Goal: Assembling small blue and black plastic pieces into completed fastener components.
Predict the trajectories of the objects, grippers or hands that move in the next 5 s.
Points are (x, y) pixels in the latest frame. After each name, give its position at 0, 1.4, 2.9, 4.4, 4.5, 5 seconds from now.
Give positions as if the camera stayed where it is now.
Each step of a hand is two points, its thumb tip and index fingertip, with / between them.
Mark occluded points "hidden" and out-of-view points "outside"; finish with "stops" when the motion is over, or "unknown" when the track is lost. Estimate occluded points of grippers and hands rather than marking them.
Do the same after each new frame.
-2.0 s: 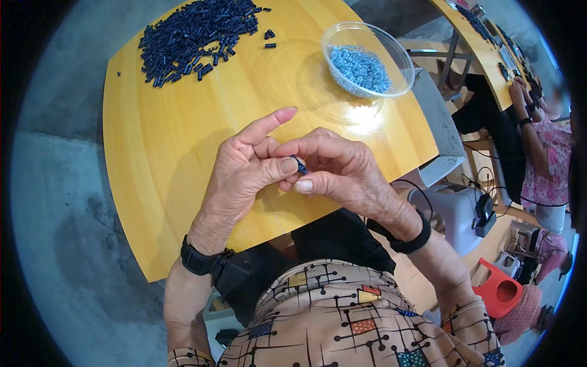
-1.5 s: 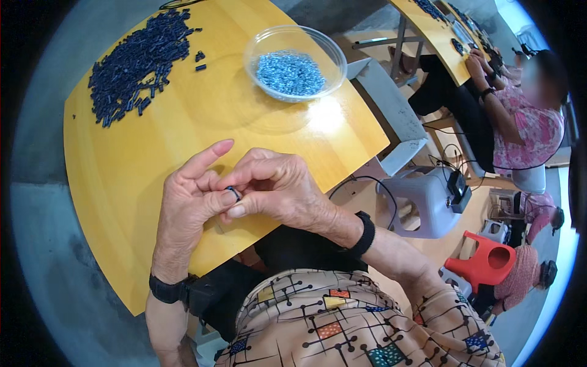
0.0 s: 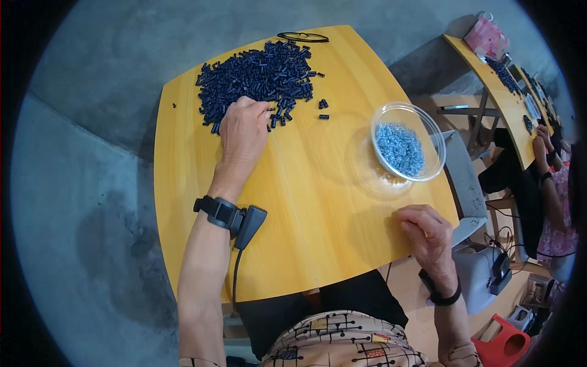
dark blue plastic tube: (324, 117) (324, 117) (331, 205) (335, 204) (337, 203) (345, 211)
left hand: (264, 113)/(264, 101) (302, 102)/(304, 95) (327, 208)/(330, 193) (332, 209)/(336, 200) (337, 210)/(339, 202) (343, 217)/(347, 209)
right hand: (411, 222)/(408, 214) (401, 217)/(400, 212) (347, 213)/(349, 206) (346, 208)/(352, 204) (348, 209)/(353, 203) (353, 218)/(356, 205)

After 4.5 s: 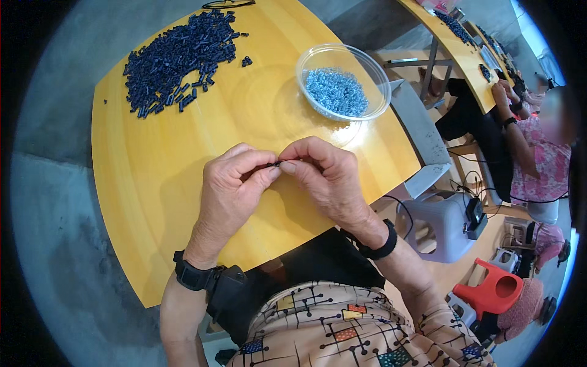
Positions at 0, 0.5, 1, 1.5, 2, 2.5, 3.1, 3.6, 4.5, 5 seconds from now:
dark blue plastic tube: (273, 164) (282, 170) (281, 175) (283, 182) (275, 172) stops
small metal spring: hidden hidden hidden hidden hidden hidden (339, 75) (337, 77) (350, 63) (349, 68)
left hand: (274, 172)/(274, 162) (280, 177)/(283, 168) (277, 173)/(287, 175) (278, 185)/(283, 180) (267, 176)/(270, 167) (265, 171)/(273, 161) stops
right hand: (286, 168)/(290, 161) (291, 176)/(292, 161) (297, 183)/(294, 169) (301, 175)/(302, 156) (338, 91)/(330, 75) (336, 85)/(336, 82) (345, 66)/(332, 71) (346, 70)/(332, 73) (357, 55)/(349, 62) (354, 59)/(342, 60)

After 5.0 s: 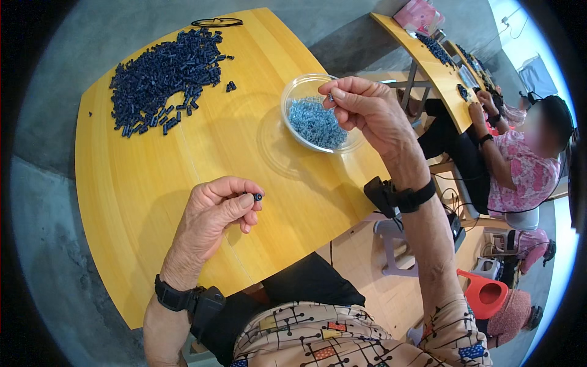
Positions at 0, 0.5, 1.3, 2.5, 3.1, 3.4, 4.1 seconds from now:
small metal spring: (331, 98) hidden hidden hidden hidden hidden (309, 170)
right hand: (337, 89)/(325, 90) (340, 100)/(337, 92) (329, 109)/(326, 105) (329, 101)/(329, 101) (324, 116)/(323, 112) (321, 114)/(322, 111) (319, 161)/(313, 175)

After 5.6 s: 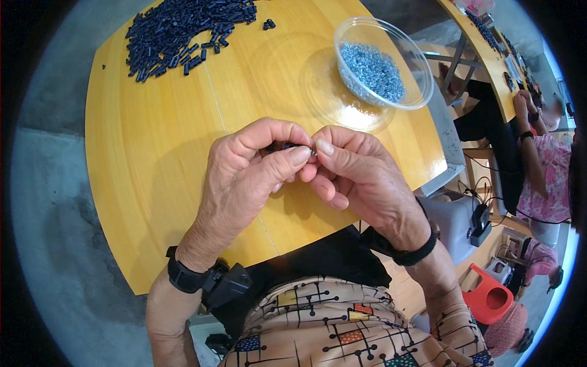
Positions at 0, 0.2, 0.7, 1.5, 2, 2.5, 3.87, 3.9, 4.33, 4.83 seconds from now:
dark blue plastic tube: (295, 148) (295, 149) (300, 152) (303, 144) (308, 151) (307, 146) (309, 149) stops
small metal spring: (313, 153) (312, 155) (305, 154) (337, 151) (317, 152) stops
left hand: (302, 152)/(307, 146) (300, 154)/(304, 148) (291, 145)/(300, 143) (294, 143)/(310, 133) (302, 151)/(308, 143) (303, 148)/(307, 141) (305, 147)/(307, 148) (305, 148)/(307, 148) (300, 155)/(300, 146) (299, 155)/(299, 147)
right hand: (327, 136)/(313, 156) (326, 136)/(311, 160) (318, 158)/(313, 160) (343, 151)/(335, 138) (323, 153)/(320, 141) (321, 149)/(318, 138) stops

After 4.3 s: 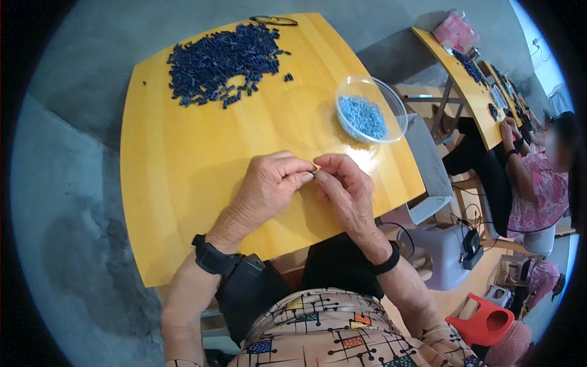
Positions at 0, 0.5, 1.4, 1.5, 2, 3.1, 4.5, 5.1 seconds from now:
dark blue plastic tube: (312, 172) (312, 172) (313, 173) (312, 173) (307, 171) (311, 176) (322, 188) (317, 177)
small metal spring: (316, 172) (317, 172) (320, 173) (319, 173) (321, 171) (318, 176) (326, 187) (322, 177)
left hand: (307, 175)/(308, 169) (307, 174)/(307, 169) (308, 177)/(310, 170) (308, 176)/(309, 168) (304, 174)/(306, 167) (308, 180)/(309, 170) (318, 191)/(323, 181) (318, 182)/(318, 172)
right hand: (320, 174)/(319, 163) (322, 171)/(318, 162) (324, 174)/(322, 165) (325, 174)/(322, 163) (329, 171)/(328, 154) (324, 175)/(322, 160) (325, 182)/(316, 161) (331, 171)/(318, 157)

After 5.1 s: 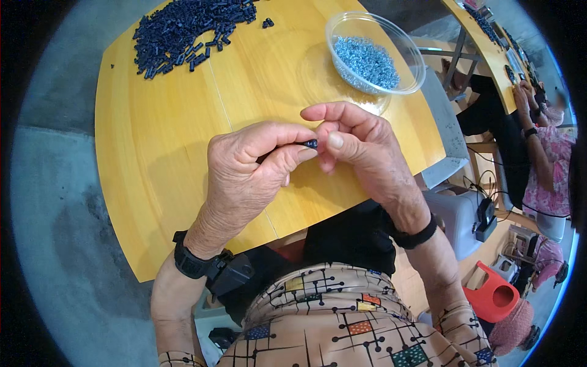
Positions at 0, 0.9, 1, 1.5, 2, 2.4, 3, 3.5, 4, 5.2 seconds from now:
dark blue plastic tube: (308, 144) (294, 119) (286, 111) (272, 104) (285, 140) (289, 146) (287, 144) (287, 146) (291, 149) (288, 158)
small metal spring: (315, 144) (297, 118) (289, 110) (275, 103) (292, 139) (294, 146) (293, 142) (292, 145) (294, 148) hidden
small dark blue plastic cap: hidden hidden (274, 156) (296, 165) (323, 144) (311, 143) (302, 142) (300, 144) (301, 146) (295, 157)
left hand: (310, 151)/(309, 137) (290, 125)/(292, 116) (283, 120)/(287, 112) (268, 111)/(271, 101) (284, 148)/(284, 137) (285, 151)/(284, 140) (283, 150)/(282, 136) (285, 152)/(283, 139) (285, 155)/(285, 142) (286, 161)/(284, 154)
right hand: (326, 136)/(309, 117) (312, 137)/(280, 135) (307, 142)/(277, 133) (305, 156)/(289, 139) (333, 134)/(321, 130) (320, 144)/(311, 134) (311, 144)/(305, 132) (309, 147)/(306, 137) (310, 148)/(305, 138) (305, 152)/(300, 150)

